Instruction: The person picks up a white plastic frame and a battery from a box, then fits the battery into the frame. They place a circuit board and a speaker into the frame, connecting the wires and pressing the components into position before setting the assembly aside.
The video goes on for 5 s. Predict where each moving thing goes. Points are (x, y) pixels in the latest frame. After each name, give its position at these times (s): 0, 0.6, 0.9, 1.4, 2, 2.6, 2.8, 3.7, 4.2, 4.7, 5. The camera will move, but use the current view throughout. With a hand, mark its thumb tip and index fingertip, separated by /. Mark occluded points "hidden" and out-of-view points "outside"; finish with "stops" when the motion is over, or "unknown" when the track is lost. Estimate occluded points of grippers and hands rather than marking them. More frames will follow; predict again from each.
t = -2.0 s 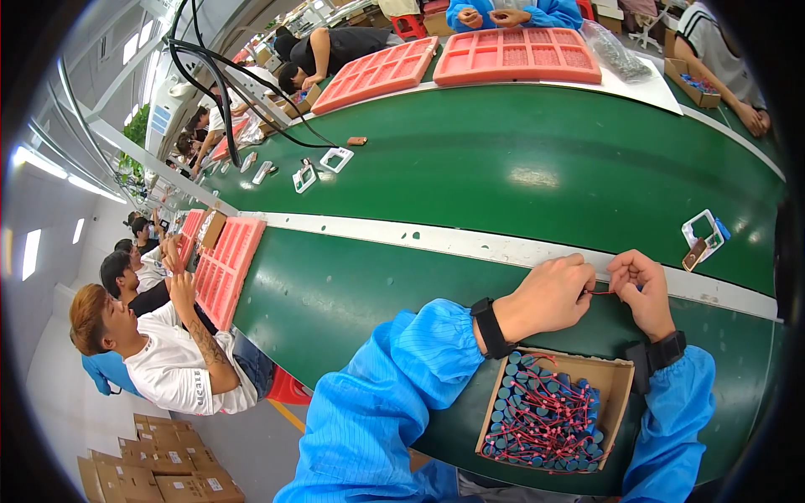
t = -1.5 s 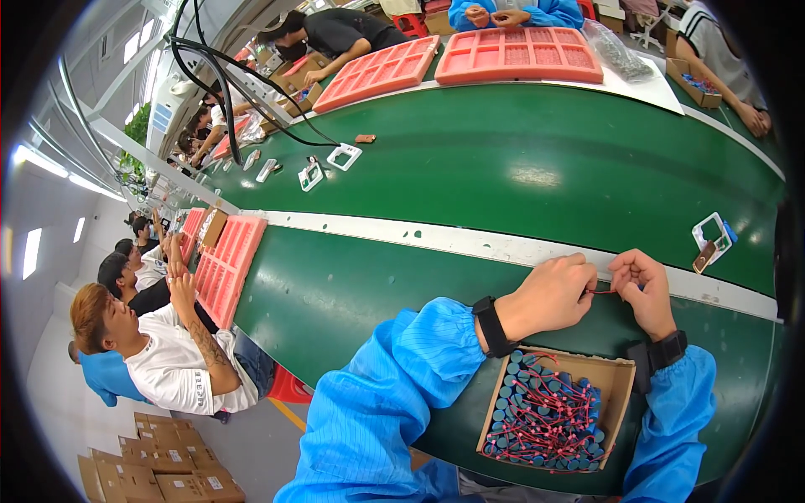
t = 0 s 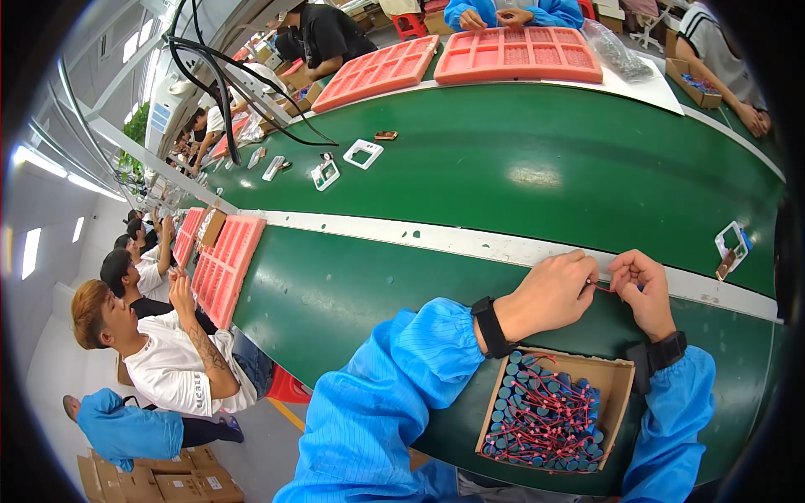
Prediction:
white plastic frame with circuit board and wired speaker: (362, 153) (362, 153) (362, 153) (362, 153) (362, 153) (362, 153) (362, 153) (362, 153) (362, 153) (362, 153) (586, 156)
blue battery with red lead: (606, 288) (608, 284) hidden hidden hidden hidden hidden (607, 287) (644, 282) (671, 278) (685, 280)
left hand: (588, 287)/(585, 281) (599, 279)/(585, 283) (604, 281)/(584, 290) unknown
right hand: (622, 288)/(613, 272) (620, 288)/(611, 272) (621, 287)/(611, 271) (620, 288)/(610, 273) (620, 286)/(612, 272) (615, 281)/(609, 272) (616, 281)/(609, 273) (601, 292)/(606, 293) (645, 277)/(639, 272) (670, 261)/(657, 270) (686, 255)/(670, 263)

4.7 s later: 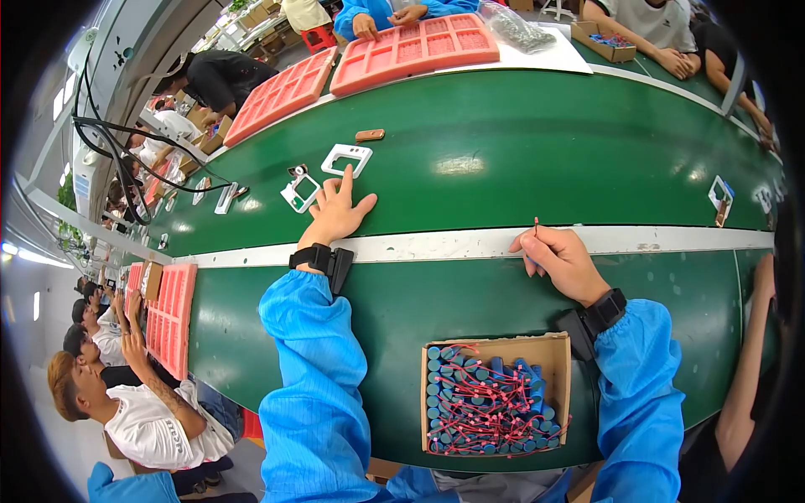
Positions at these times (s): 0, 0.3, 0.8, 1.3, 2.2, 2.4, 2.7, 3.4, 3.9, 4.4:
white plastic frame with circuit board and wired speaker: (346, 160) (359, 160) (520, 218) (522, 247) (563, 269) (563, 269) (563, 269) (565, 271) (518, 269) (468, 285)
blue battery with red lead: (533, 258) (551, 258) (610, 243) (619, 246) (632, 252) (630, 252) (618, 252) (599, 264) (545, 268) (490, 285)
left hand: (371, 199)/(348, 168) (375, 184)/(360, 172) (502, 202)/(516, 220) (512, 237)/(512, 246) (601, 241)/(608, 232) (593, 253)/(606, 243) (584, 259)/(593, 250) (561, 284)/(569, 266) (512, 284)/(519, 274) (462, 297)/(465, 290)
right hand: (525, 239)/(513, 252) (543, 227)/(527, 241) (604, 205)/(585, 211) (616, 232)/(608, 231) (613, 252)/(607, 247) (608, 254)/(602, 251) (595, 256)/(591, 256) (582, 270)/(581, 267) (529, 273)/(528, 271) (476, 289)/(475, 285)

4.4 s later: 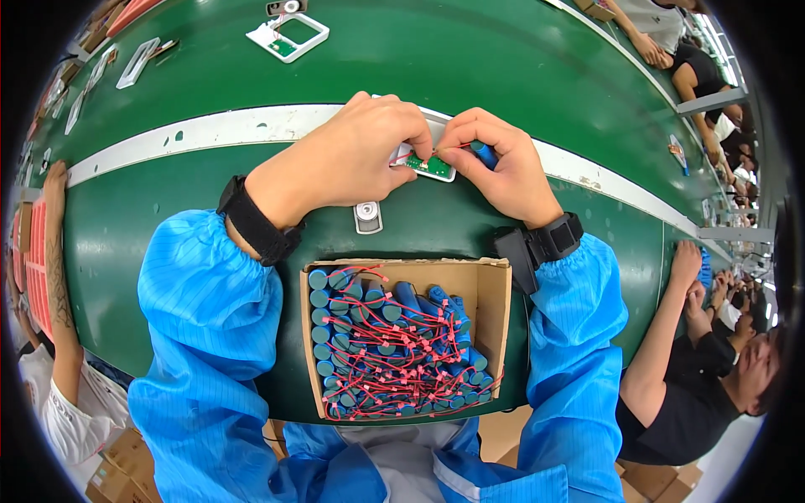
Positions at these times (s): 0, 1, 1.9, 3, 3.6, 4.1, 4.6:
white plastic frame with circuit board and wired speaker: (421, 151) (571, 157) (605, 184) (606, 172) (601, 175) stops
blue battery with red lead: (483, 155) (609, 163) (631, 185) (634, 176) stops
left hand: (409, 173)/(420, 158) (575, 179)/(588, 164) (610, 206)/(619, 190) (611, 196)/(622, 181) stops
right hand: (445, 159)/(445, 150) (595, 164)/(596, 162) (625, 188)/(624, 186) (626, 180)/(624, 178) stops

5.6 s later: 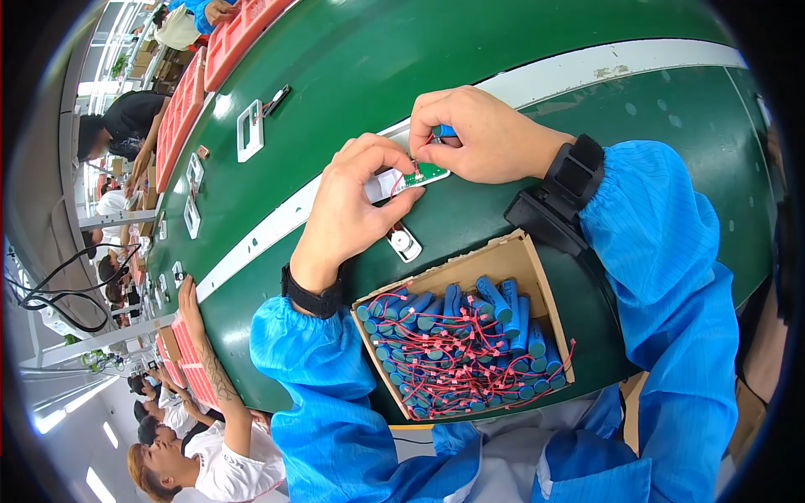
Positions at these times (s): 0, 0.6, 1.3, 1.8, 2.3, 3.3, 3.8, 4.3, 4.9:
white plastic frame with circuit board and wired speaker: hidden (406, 170) (401, 168) (398, 169) (392, 170) (377, 164) (378, 172) (379, 169) (371, 166)
blue battery with red lead: (445, 131) (444, 132) (440, 134) (435, 135) (425, 136) (401, 128) (404, 139) (404, 137) (397, 131)
right hand: (426, 153)/(426, 151) (424, 154)/(424, 152) (420, 154)/(420, 151) (414, 155)/(413, 152) (405, 156)/(404, 154) (379, 148)/(377, 147) (384, 159)/(380, 158) (383, 156)/(382, 155) (379, 159)/(375, 155)

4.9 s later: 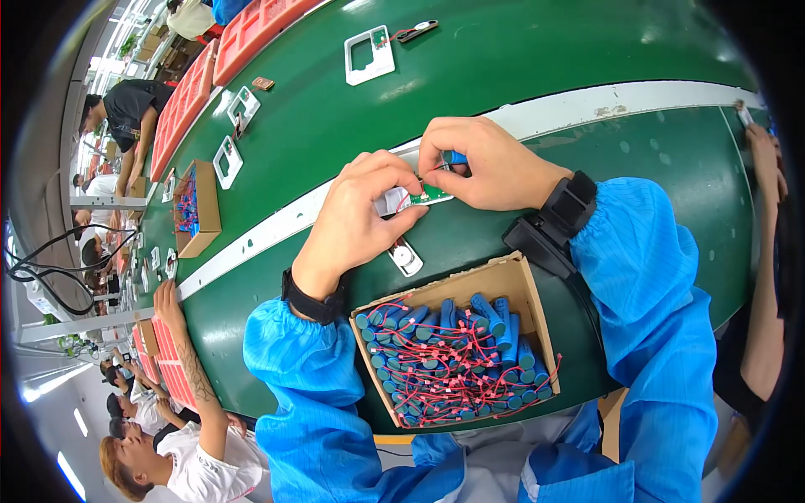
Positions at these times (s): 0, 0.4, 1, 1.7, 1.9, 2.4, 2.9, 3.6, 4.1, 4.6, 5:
white plastic frame with circuit board and wired speaker: (411, 182) (355, 193) (253, 216) outside stops
blue battery with red lead: (455, 158) (358, 165) (245, 244) outside stops
blue battery with red lead: hidden hidden hidden (400, 363) (396, 380) (304, 236) (380, 160) (410, 144) (509, 88) (496, 60) (427, 84)
white plastic frame with circuit board and wired speaker: (228, 162) (228, 162) (228, 162) (228, 162) (228, 162) (228, 162) (228, 162) (228, 162) (228, 162) (228, 162) (339, 189)
small cardboard box of batteries: (195, 209) (195, 209) (195, 209) (195, 209) (195, 209) (195, 209) (201, 179) (236, 258) (209, 351) (135, 385) (135, 385)
left hand: (416, 212)/(415, 192) (354, 233)/(348, 210) (228, 263)/(222, 250) (388, 390)/(396, 383) (366, 395)/(372, 389) (244, 221)/(231, 213) (205, 208)/(192, 214) (229, 234)/(188, 180) (223, 349)/(191, 276) (220, 125)/(230, 89) (344, 253)/(343, 233)
right hand: (437, 179)/(436, 176) (382, 218)/(364, 206) (261, 260)/(237, 236) (382, 191)/(364, 175) (375, 192)/(360, 177) (286, 227)/(272, 210) (337, 186)/(348, 190) (354, 158)/(363, 180) (425, 73)/(442, 116) (385, 42)/(377, 65) (334, 86)/(342, 99)

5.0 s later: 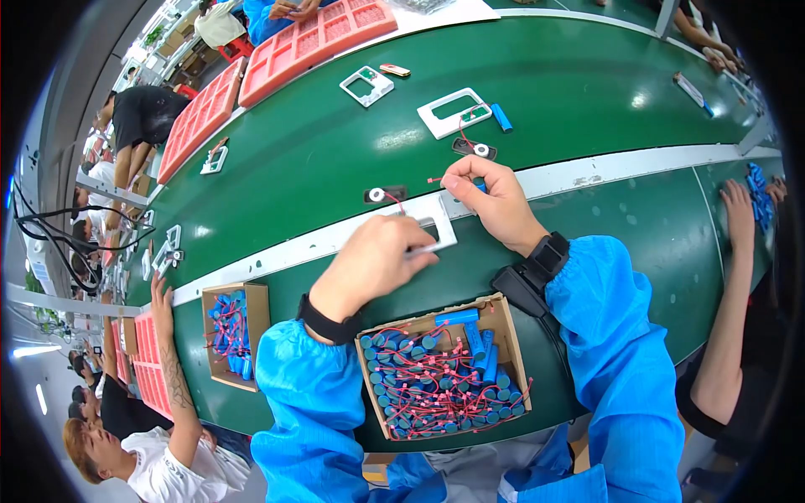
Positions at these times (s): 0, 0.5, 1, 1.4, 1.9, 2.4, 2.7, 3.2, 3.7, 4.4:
blue battery with red lead: (479, 186) (451, 212) (458, 209) (464, 204) (464, 213) (447, 230) stops
white plastic frame with circuit board and wired speaker: (421, 226) (409, 255) (417, 256) (404, 257) (423, 237) (412, 239) (414, 239) (415, 245) stops
left hand: (426, 259)/(428, 248) (409, 238)/(407, 228) (389, 273)/(388, 255) (376, 280)/(405, 255) (406, 268)/(417, 233) (410, 266)/(413, 248) (412, 266)/(414, 251) (411, 252)/(410, 244) (411, 274)/(409, 255) (411, 272)/(411, 256)
right hand: (444, 181)/(442, 185) (419, 225)/(421, 225) (424, 216)/(424, 214) (431, 208)/(432, 204) (434, 213)/(438, 211) (428, 241)/(430, 240) stops

